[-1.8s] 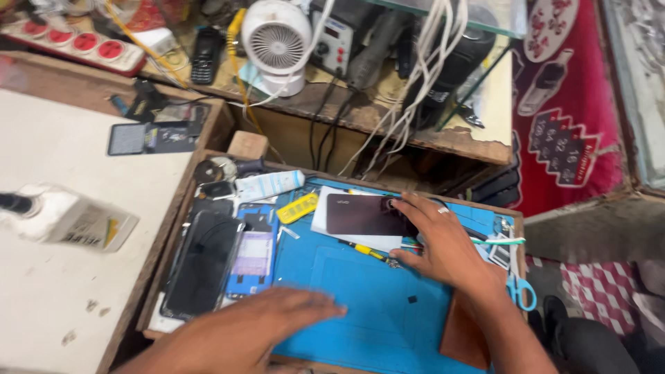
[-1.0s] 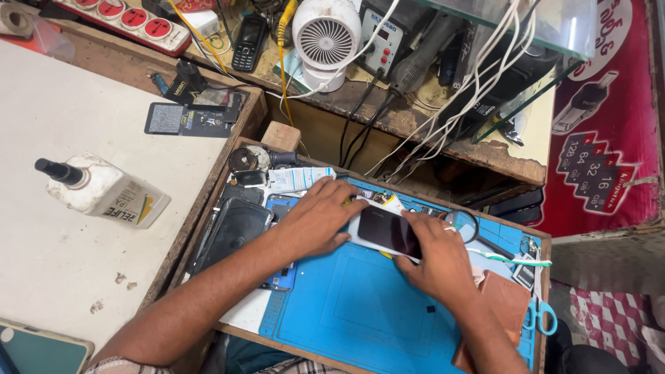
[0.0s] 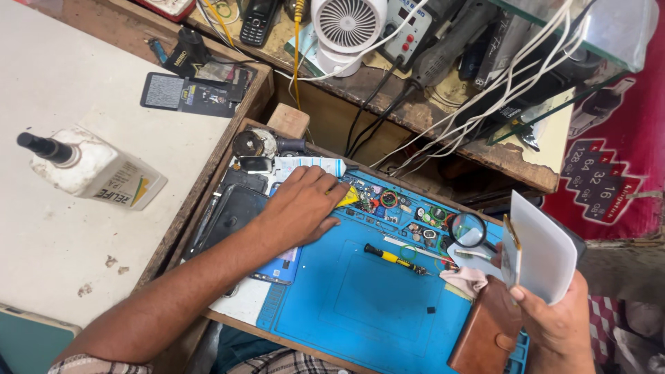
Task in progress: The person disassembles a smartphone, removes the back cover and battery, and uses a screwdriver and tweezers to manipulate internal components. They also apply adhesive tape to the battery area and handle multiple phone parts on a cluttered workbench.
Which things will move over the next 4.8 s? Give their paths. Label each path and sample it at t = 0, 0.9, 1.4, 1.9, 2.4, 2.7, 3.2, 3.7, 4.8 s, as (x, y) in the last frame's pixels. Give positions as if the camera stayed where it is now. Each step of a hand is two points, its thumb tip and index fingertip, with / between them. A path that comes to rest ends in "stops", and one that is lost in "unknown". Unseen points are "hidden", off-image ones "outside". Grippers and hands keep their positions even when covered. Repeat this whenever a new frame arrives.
maroon vivo phone with white sheet: (540, 249) (547, 285) (547, 288) (537, 288) (526, 292) (517, 288) (520, 288) (518, 290) (476, 265)
small yellow plastic case: (348, 195) (325, 157) (312, 162) (330, 190) (362, 251) (363, 256) (361, 245) (369, 257) (375, 208)
left hand: (335, 226)/(343, 187) (316, 181)/(326, 146) (303, 185)/(315, 150) (325, 214)/(342, 175) (341, 259)/(367, 196) (340, 266)/(369, 200) (341, 258)/(364, 204) (342, 266)/(398, 218) (348, 227)/(378, 183)
right hand: (513, 289)/(524, 244) (517, 317)/(529, 269) (516, 318)/(534, 267) (512, 320)/(526, 282) (501, 321)/(515, 282) (494, 319)/(506, 281) (496, 320)/(508, 284) (491, 322)/(505, 283) (457, 295)/(471, 250)

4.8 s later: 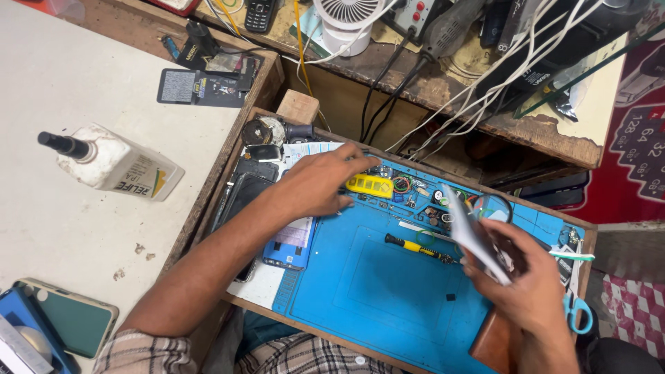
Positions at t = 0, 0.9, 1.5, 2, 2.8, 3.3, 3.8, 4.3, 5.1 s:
maroon vivo phone with white sheet: (474, 237) (397, 194) (405, 188) (422, 185) (441, 189) stops
small yellow plastic case: (370, 185) (353, 179) hidden hidden (357, 180) stops
black magnifying glass: (494, 210) (494, 210) (494, 210) (494, 210) (508, 203) (442, 191) (445, 189) stops
light blue card with cleaning cloths: (490, 251) (490, 251) (490, 251) (490, 251) (490, 251) (491, 233) (502, 238) (557, 264) (599, 271)
green and white toothbrush: (569, 256) (569, 256) (569, 256) (569, 256) (569, 256) (578, 241) (562, 239) outside outside
left hand: (350, 207)/(378, 160) (339, 195)/(348, 180) (388, 222)/(383, 191) (380, 211)/(381, 182) (423, 231)/(462, 164) (415, 216)/(434, 185) (454, 237)/(487, 199) (474, 244)/(505, 201) (472, 258)/(482, 249)
right hand: (468, 270)/(481, 223) (413, 227)/(422, 176) (424, 223)/(427, 189) (508, 239)/(521, 210) (534, 231)/(538, 219) (496, 247)/(516, 215) (511, 266)/(529, 232) (573, 265)/(575, 252) (627, 265)/(601, 238)

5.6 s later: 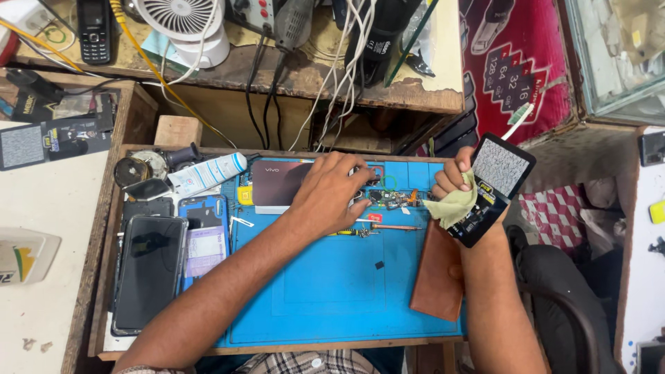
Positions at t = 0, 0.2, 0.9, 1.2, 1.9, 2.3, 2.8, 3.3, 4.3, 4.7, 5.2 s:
black magnifying glass: (319, 178) (319, 178) (356, 196) (318, 187) (329, 186) stops
light blue card with cleaning cloths: (483, 192) (448, 186) (398, 192) (403, 194) (418, 201) (406, 183) stops
green and white toothbrush: (517, 122) (469, 142) (396, 170) (411, 170) (442, 203) (484, 215) (464, 194) (400, 203) (414, 208) stops
yellow and black screwdriver: (351, 233) (351, 233) (351, 233) (351, 233) (351, 233) (351, 233) (351, 233) (351, 233) (324, 245) (322, 263) (317, 261)
left hand: (367, 206)/(372, 175) (362, 197)/(369, 175) (368, 204)/(371, 191) (363, 208)/(365, 199) (380, 222)/(392, 178) (401, 219)/(402, 188) (388, 217)/(383, 180) (343, 244)/(345, 225) (312, 254)/(311, 244) (314, 269)/(309, 261) (311, 267)/(307, 258)
right hand: (494, 163)/(467, 170) (454, 174)/(444, 171) (406, 182)/(403, 166) (422, 176)/(415, 167) (437, 219)/(438, 185) (475, 223)/(480, 185) (467, 205)/(463, 188) (412, 207)/(414, 192) (396, 235)/(402, 226) (358, 262)/(355, 241) (376, 245)/(376, 238)

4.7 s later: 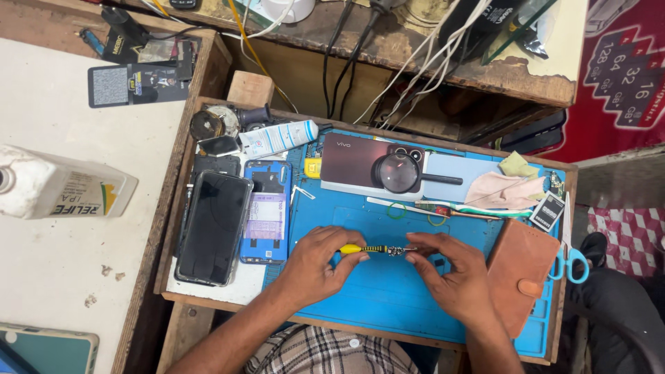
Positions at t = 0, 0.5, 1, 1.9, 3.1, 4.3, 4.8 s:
yellow and black screwdriver: (366, 249) (360, 246) (362, 263) (391, 271) (381, 250) (396, 254) (400, 252)
metal tweezers: (398, 205) (398, 205) (398, 205) (398, 205) (398, 205) (413, 209) (407, 205)
left hand: (365, 258)/(360, 248) (361, 254)/(357, 244) (367, 271)/(362, 259) (376, 276)/(381, 265) (380, 264)/(379, 236) (398, 219)/(393, 219) (394, 268)/(396, 249)
right hand: (409, 258)/(410, 235) (431, 244)/(432, 237) (406, 252)/(412, 231) (414, 229)/(404, 218) (439, 230)/(442, 223) (467, 247)/(463, 233) (456, 274)/(452, 263)

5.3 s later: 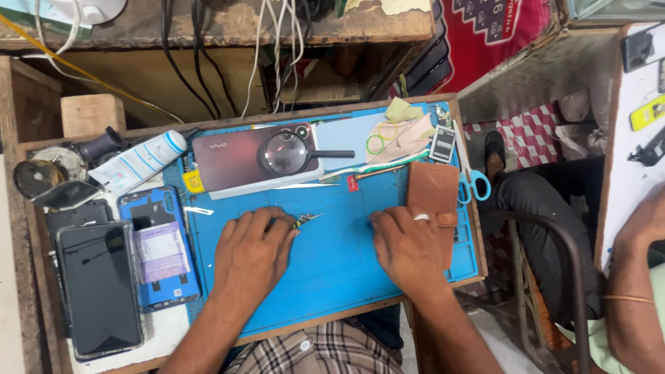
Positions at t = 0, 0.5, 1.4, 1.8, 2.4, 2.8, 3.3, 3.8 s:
yellow and black screwdriver: (300, 220) (290, 226) (306, 221) (299, 239) (324, 229) stops
brown leather phone case: (433, 203) (423, 213) (434, 226) stops
left hand: (294, 234)/(289, 227) (308, 252)/(303, 231) (292, 240)/(301, 224) (301, 247)/(300, 223) (314, 244)/(311, 225) (318, 250)/(310, 234) stops
right hand: (378, 228)/(374, 219) (400, 248)/(438, 203) (371, 223)/(375, 197) (332, 232)/(331, 203) (337, 226)/(331, 212) (341, 233)/(341, 205) (339, 229)/(341, 207) (337, 228)/(339, 209)

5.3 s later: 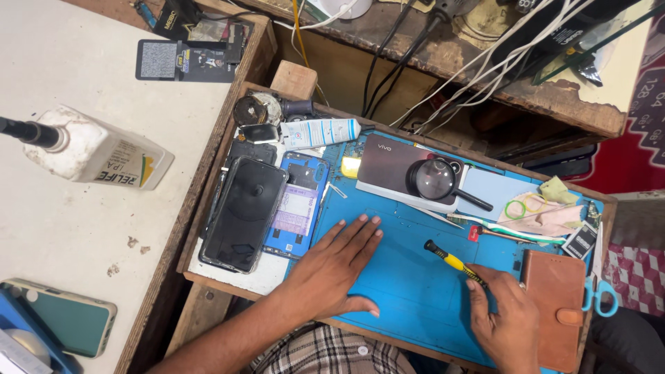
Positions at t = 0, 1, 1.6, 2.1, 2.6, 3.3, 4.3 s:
yellow and black screwdriver: (455, 262) (446, 267) (445, 266) (445, 267) (445, 268) (444, 270) (436, 270)
left hand: (381, 316)/(376, 230) (424, 294)/(395, 213) (404, 328)/(411, 256) (391, 289)/(399, 226) (388, 301)/(401, 223) (312, 209)/(327, 192) (315, 196)/(312, 187)
right hand: (471, 280)/(473, 266) (466, 283)/(466, 269) (467, 283)/(466, 269) (466, 282)/(467, 270) (466, 284)/(466, 270) (462, 285)/(465, 272) (456, 282)/(458, 266)

